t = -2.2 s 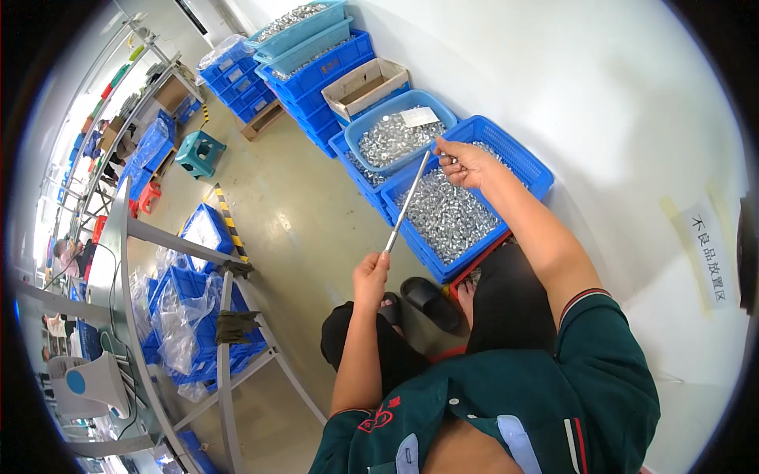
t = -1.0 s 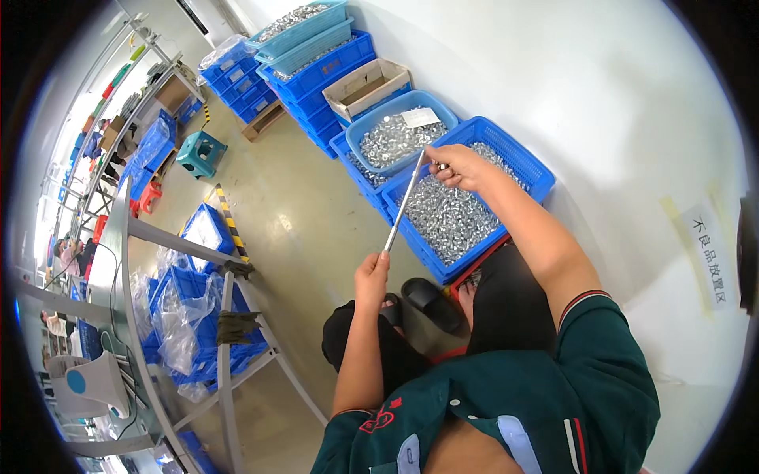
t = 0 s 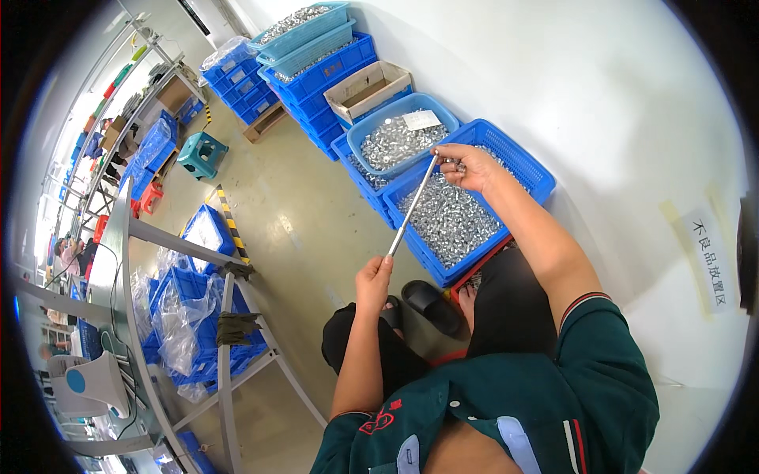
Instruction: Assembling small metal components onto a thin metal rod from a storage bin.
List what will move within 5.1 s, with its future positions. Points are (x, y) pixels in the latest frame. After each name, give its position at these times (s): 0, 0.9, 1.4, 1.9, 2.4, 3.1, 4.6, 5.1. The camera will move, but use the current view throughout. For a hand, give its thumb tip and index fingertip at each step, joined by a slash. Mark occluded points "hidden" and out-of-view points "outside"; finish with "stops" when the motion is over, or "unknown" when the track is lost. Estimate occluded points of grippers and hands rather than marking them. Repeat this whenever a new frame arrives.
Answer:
handful of small metal components: (455, 165) (451, 171) (450, 168) (443, 188) (455, 163) (448, 168) (457, 169) (445, 186)
right hand: (439, 148)/(435, 152) (433, 157)/(437, 157) (431, 152)/(435, 156) (425, 176)/(423, 183) (443, 147)/(441, 153) (429, 151)/(435, 157) (435, 156)/(439, 167) (425, 176)/(424, 181)

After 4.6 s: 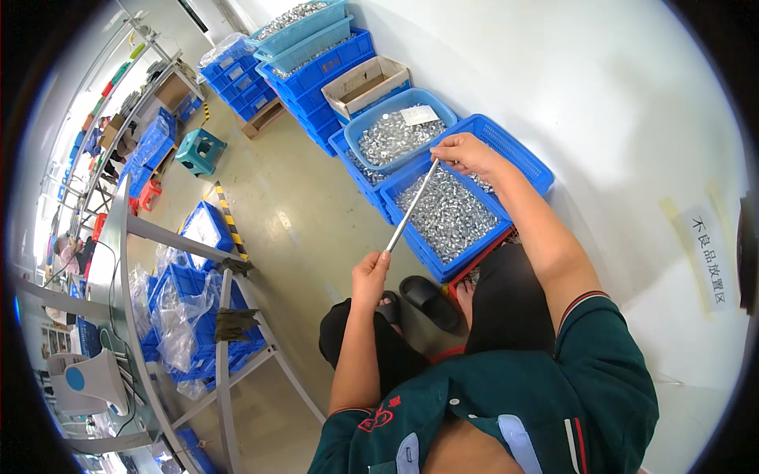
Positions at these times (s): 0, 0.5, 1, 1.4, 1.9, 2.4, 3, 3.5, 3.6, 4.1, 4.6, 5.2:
thin metal rod: (413, 205) (401, 192) (409, 199) (414, 201) (409, 199) (409, 197) (405, 197) (409, 200) (410, 201) (406, 202) (396, 192) (414, 199)
handful of small metal components: (454, 164) (442, 181) (447, 162) (450, 163) (449, 159) (450, 159) (451, 159) (453, 158) (455, 160) (438, 171) (439, 182) (450, 163)
right hand: (432, 151)/(437, 162) (423, 171)/(421, 176) (437, 139)/(436, 154) (436, 137)/(437, 151) (435, 143)/(430, 149) (418, 157)/(426, 165) (438, 144)/(431, 149) (439, 141)/(432, 146) (438, 143)/(435, 148) (422, 156)/(425, 161) (423, 173)/(417, 177) (439, 136)/(433, 151)

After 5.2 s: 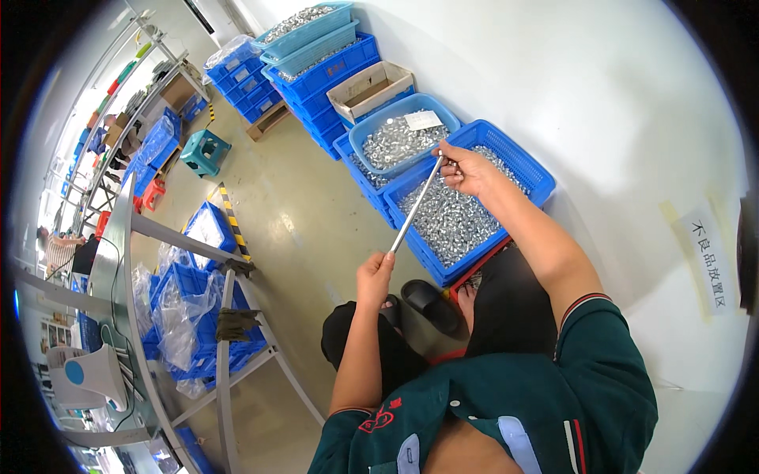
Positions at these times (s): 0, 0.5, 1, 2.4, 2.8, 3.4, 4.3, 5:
thin metal rod: (416, 203) (409, 200) (402, 199) (403, 199) (414, 205) (400, 196) (403, 201) (416, 206)
handful of small metal components: (453, 167) (432, 189) (446, 177) (447, 177) (449, 168) (437, 192) (441, 170) (451, 169)
right hand: (442, 140)/(436, 155) (416, 177)/(421, 187) (429, 163)/(426, 169) (435, 165)/(432, 172) (438, 147)/(438, 154) (421, 188)/(418, 187) (440, 158)/(437, 163) (439, 148)/(439, 157)

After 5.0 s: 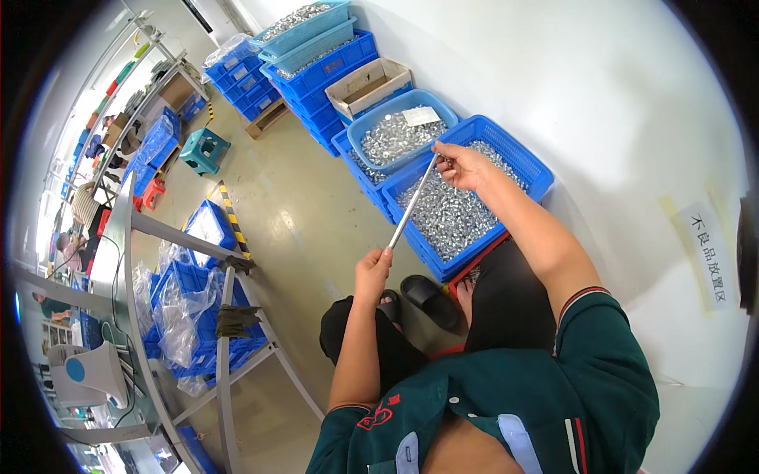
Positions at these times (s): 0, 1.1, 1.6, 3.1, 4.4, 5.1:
handful of small metal components: (448, 164) (446, 164) (436, 180) (435, 159) hidden hidden
right hand: (437, 142)/(436, 152) (436, 144)/(431, 148) (420, 170)/(420, 173) (432, 143)/(423, 152) (416, 163)/(422, 177) (440, 244)/(435, 229)

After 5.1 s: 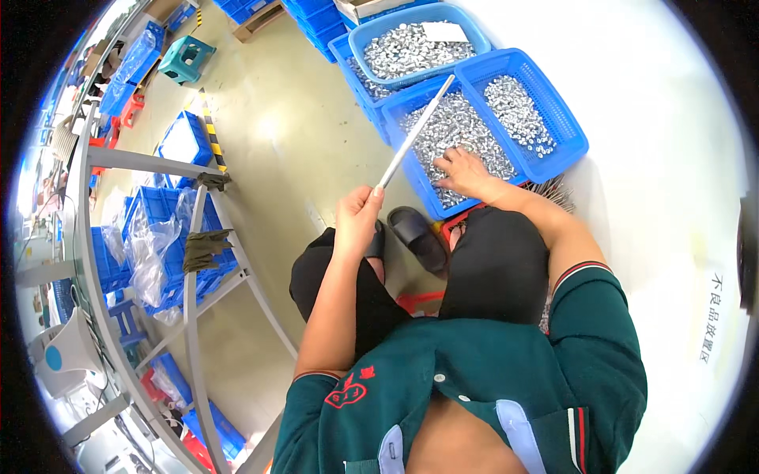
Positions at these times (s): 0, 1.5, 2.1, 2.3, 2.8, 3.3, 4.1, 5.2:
handful of small metal components: hidden (470, 120) (488, 98) (485, 100) (476, 109) (495, 94) (487, 98) (489, 102)
right hand: (441, 182)/(439, 163) (459, 103)/(452, 103) (475, 64)/(467, 68) (471, 66)/(462, 69) (461, 83)/(454, 91) (487, 66)/(474, 74) (475, 74)/(458, 78) (467, 75)/(474, 80)

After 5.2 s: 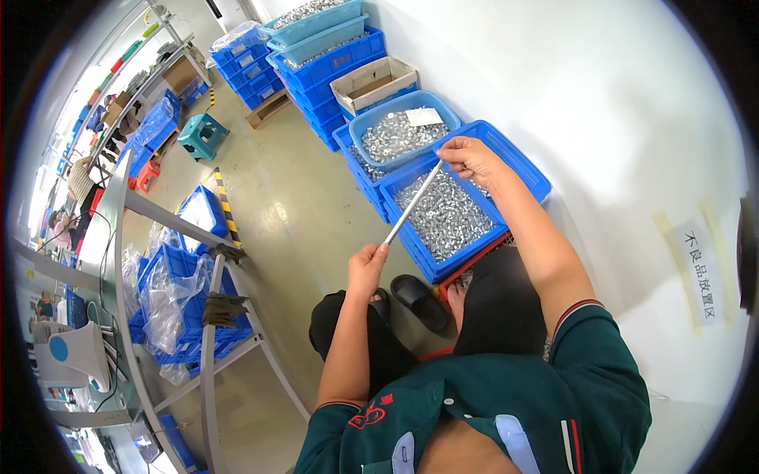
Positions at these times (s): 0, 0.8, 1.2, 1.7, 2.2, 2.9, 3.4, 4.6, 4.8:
thin metal rod: (414, 203) (407, 194) (415, 198) (412, 197) (408, 195) (412, 199) (415, 202) (430, 209) (414, 206)
left hand: (385, 244)/(381, 262) (380, 242)/(379, 259) (385, 245)/(381, 262) (383, 244)/(380, 262) (380, 243)/(378, 261) (383, 244)/(380, 262) (383, 248)/(378, 263) (398, 220)/(406, 240) (381, 234)/(393, 255)
right hand: (440, 149)/(446, 152) (446, 143)/(444, 155) (449, 139)/(445, 149) (438, 146)/(430, 157) (444, 144)/(442, 153) (450, 134)/(443, 151) (440, 142)/(436, 160) (462, 174)/(452, 168) (466, 163)/(464, 169)

